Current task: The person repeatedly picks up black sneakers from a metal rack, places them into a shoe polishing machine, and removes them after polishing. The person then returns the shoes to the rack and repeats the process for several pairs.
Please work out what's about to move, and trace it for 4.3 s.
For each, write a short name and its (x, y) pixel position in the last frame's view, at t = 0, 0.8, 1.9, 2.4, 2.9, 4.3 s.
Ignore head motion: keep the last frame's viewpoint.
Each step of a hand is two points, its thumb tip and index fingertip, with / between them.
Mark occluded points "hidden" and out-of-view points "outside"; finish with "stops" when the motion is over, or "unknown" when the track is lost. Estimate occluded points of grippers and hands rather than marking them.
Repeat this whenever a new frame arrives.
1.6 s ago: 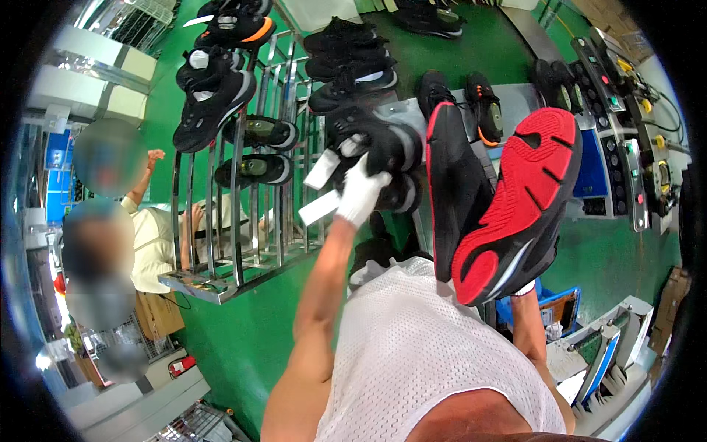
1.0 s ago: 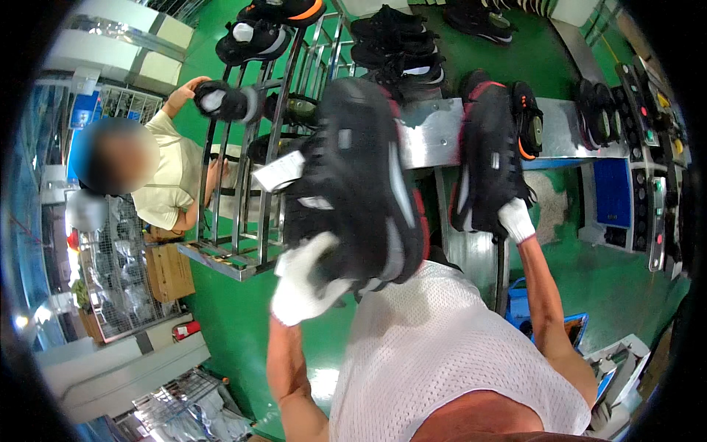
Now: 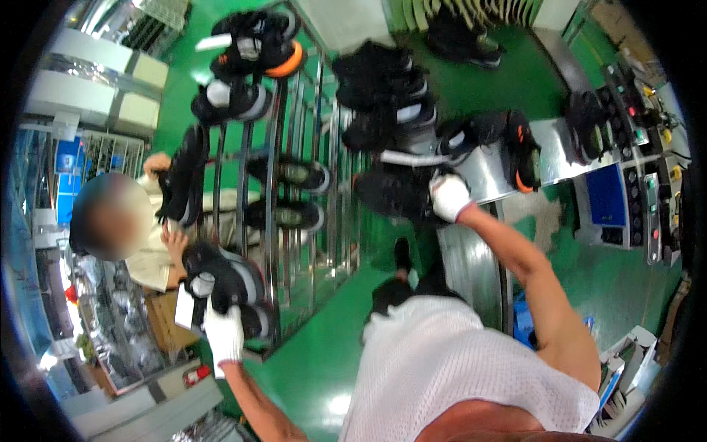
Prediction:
pair of black sneakers with red soles: (407, 190) (400, 181) (424, 184) stops
left hand: (232, 312)/(221, 292) (248, 335)/(221, 321) (432, 182)/(425, 155) (441, 154)/(434, 143) (438, 142)/(432, 125) (458, 48)/(445, 45)
right hand: (436, 198)/(436, 186) (424, 199)/(432, 176) (517, 276)/(523, 275) (518, 324)/(519, 329) (589, 241)/(588, 245) (593, 130)/(599, 121)

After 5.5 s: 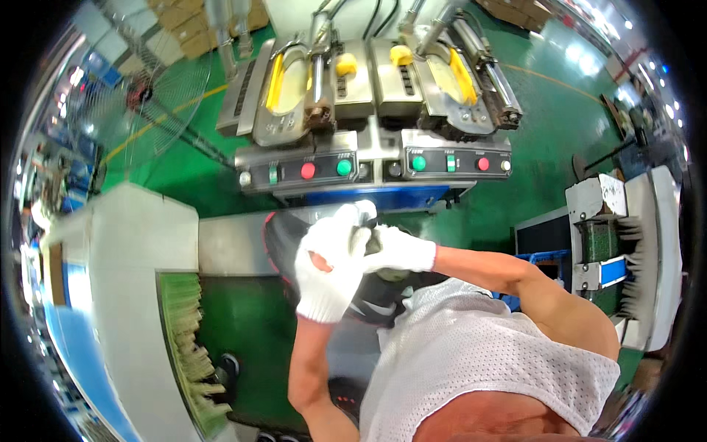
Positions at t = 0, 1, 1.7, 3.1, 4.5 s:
black sneaker with red sole: (331, 265) (300, 76) (306, 84) (287, 70) (287, 70)
black sneaker with red sole: (224, 376) (224, 376) (224, 376) (224, 376) (283, 352)
left hand: (363, 234)/(354, 211) (314, 301)/(299, 303) (317, 303)/(305, 310) (240, 370)/(231, 385) (299, 330)/(296, 330)
right hand: (361, 271)/(354, 241) (294, 62)/(303, 65) (296, 81)/(303, 72) (392, 192)/(373, 164) (316, 326)/(302, 316)

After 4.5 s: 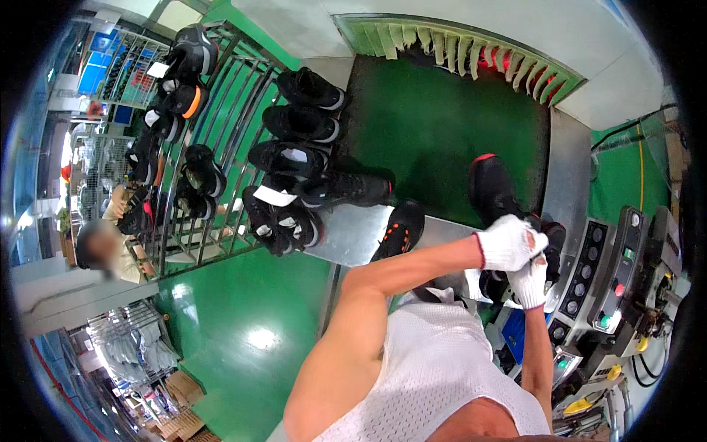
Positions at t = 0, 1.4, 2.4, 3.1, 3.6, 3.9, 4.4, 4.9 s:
black sneaker with green last: (520, 258) (520, 258) (520, 258) (516, 247) (512, 246) (513, 244) (575, 187) (579, 173)
black sneaker with green last: (550, 249) (550, 249) (550, 249) (545, 257) (544, 256) (550, 262) (580, 222) (590, 204)
black sneaker with red sole: (497, 210) (588, 395) (590, 407) hidden hidden hidden hidden hidden
left hand: (530, 251)/(528, 245) (552, 289)/(563, 274) (483, 270)/(482, 243) (516, 276)/(517, 236) (517, 270)/(511, 239) (523, 252)/(517, 226) (580, 203)/(589, 186) (584, 198)/(588, 172)
right hand: (508, 251)/(514, 232) (593, 384)/(586, 390) (556, 352)/(583, 354) (533, 265)/(549, 262) (527, 266)/(546, 260) (545, 267)/(545, 270) (576, 222)/(576, 237) (582, 196)/(570, 219)

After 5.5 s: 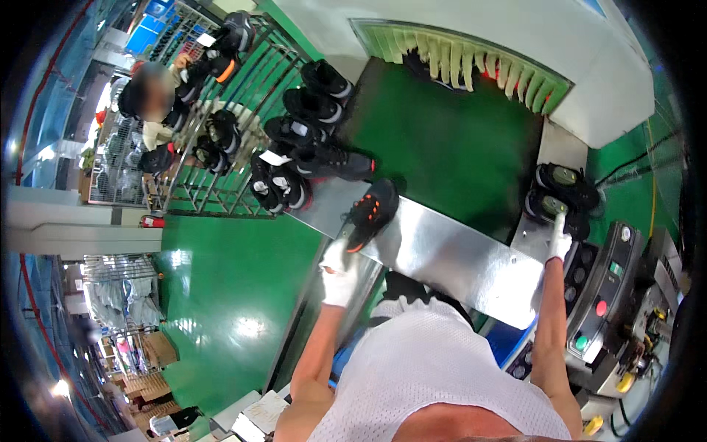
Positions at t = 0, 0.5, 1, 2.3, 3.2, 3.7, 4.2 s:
black sneaker with red toe tip: (335, 162) (335, 162) (335, 162) (348, 177) (322, 192) stops
black sneaker with orange accents: (370, 215) (373, 214) (378, 210) (351, 215) stops
left hand: (355, 253)/(344, 237) (358, 239)/(345, 211) (379, 228)/(365, 205) (341, 196)/(331, 190) (327, 237)/(314, 226) (353, 237)/(337, 215) (356, 238)/(337, 215)
right hand: (557, 212)/(555, 228) (499, 301)/(506, 305) (486, 297)/(487, 304) (488, 301)/(491, 306) (486, 261)/(485, 269) (482, 259)/(480, 267) (470, 254)/(474, 264)

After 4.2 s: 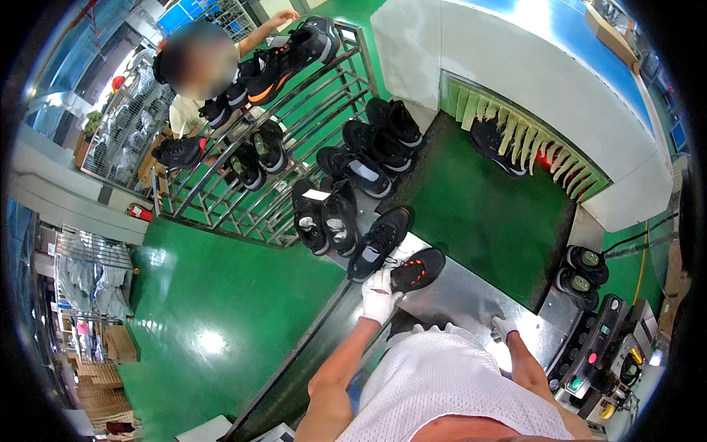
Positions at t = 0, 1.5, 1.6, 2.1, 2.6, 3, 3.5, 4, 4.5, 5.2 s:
left hand: (400, 294)/(387, 269) (367, 297)/(355, 279) (368, 295)/(357, 279) (373, 295)/(361, 278) (375, 295)/(363, 279) (374, 296)/(361, 279) (387, 292)/(374, 276) (374, 310)/(357, 295) (354, 370)/(333, 367) (326, 362)/(309, 354)
right hand: (493, 318)/(492, 327) (502, 318)/(497, 325) (502, 316)/(497, 325) (502, 314)/(498, 323) (502, 314)/(498, 323) (499, 314)/(494, 321) (510, 278)/(509, 285) (476, 287)/(476, 288) (472, 295)/(472, 300) (442, 315)/(442, 319)

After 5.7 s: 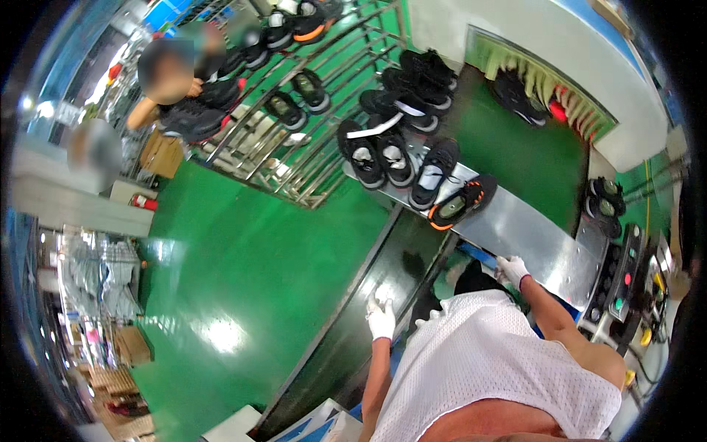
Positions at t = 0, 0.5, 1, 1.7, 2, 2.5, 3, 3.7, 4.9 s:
black sneaker with red sole: hidden (660, 291) (660, 291) (660, 291) (660, 291) (660, 291) (660, 291) (658, 286) (570, 245)
black sneaker with red sole: (518, 98) (518, 98) (518, 98) (521, 110) (526, 135) (608, 243) (624, 352) (597, 365) (645, 294)
left hand: (389, 300)/(369, 292) (409, 279)/(393, 267) (491, 171)/(487, 157) (513, 98)/(509, 93) (523, 120)/(517, 118) (617, 259)/(622, 258) (660, 286)/(667, 274) (660, 291)/(668, 277) (564, 256)/(570, 238)
right hand: (497, 257)/(497, 263) (527, 253)/(524, 257) (545, 255)/(539, 262) (531, 332)/(524, 337) (552, 219)/(557, 220) (595, 247)/(590, 256) (614, 374)/(614, 366) (585, 381)/(586, 376) (652, 294)/(651, 301)

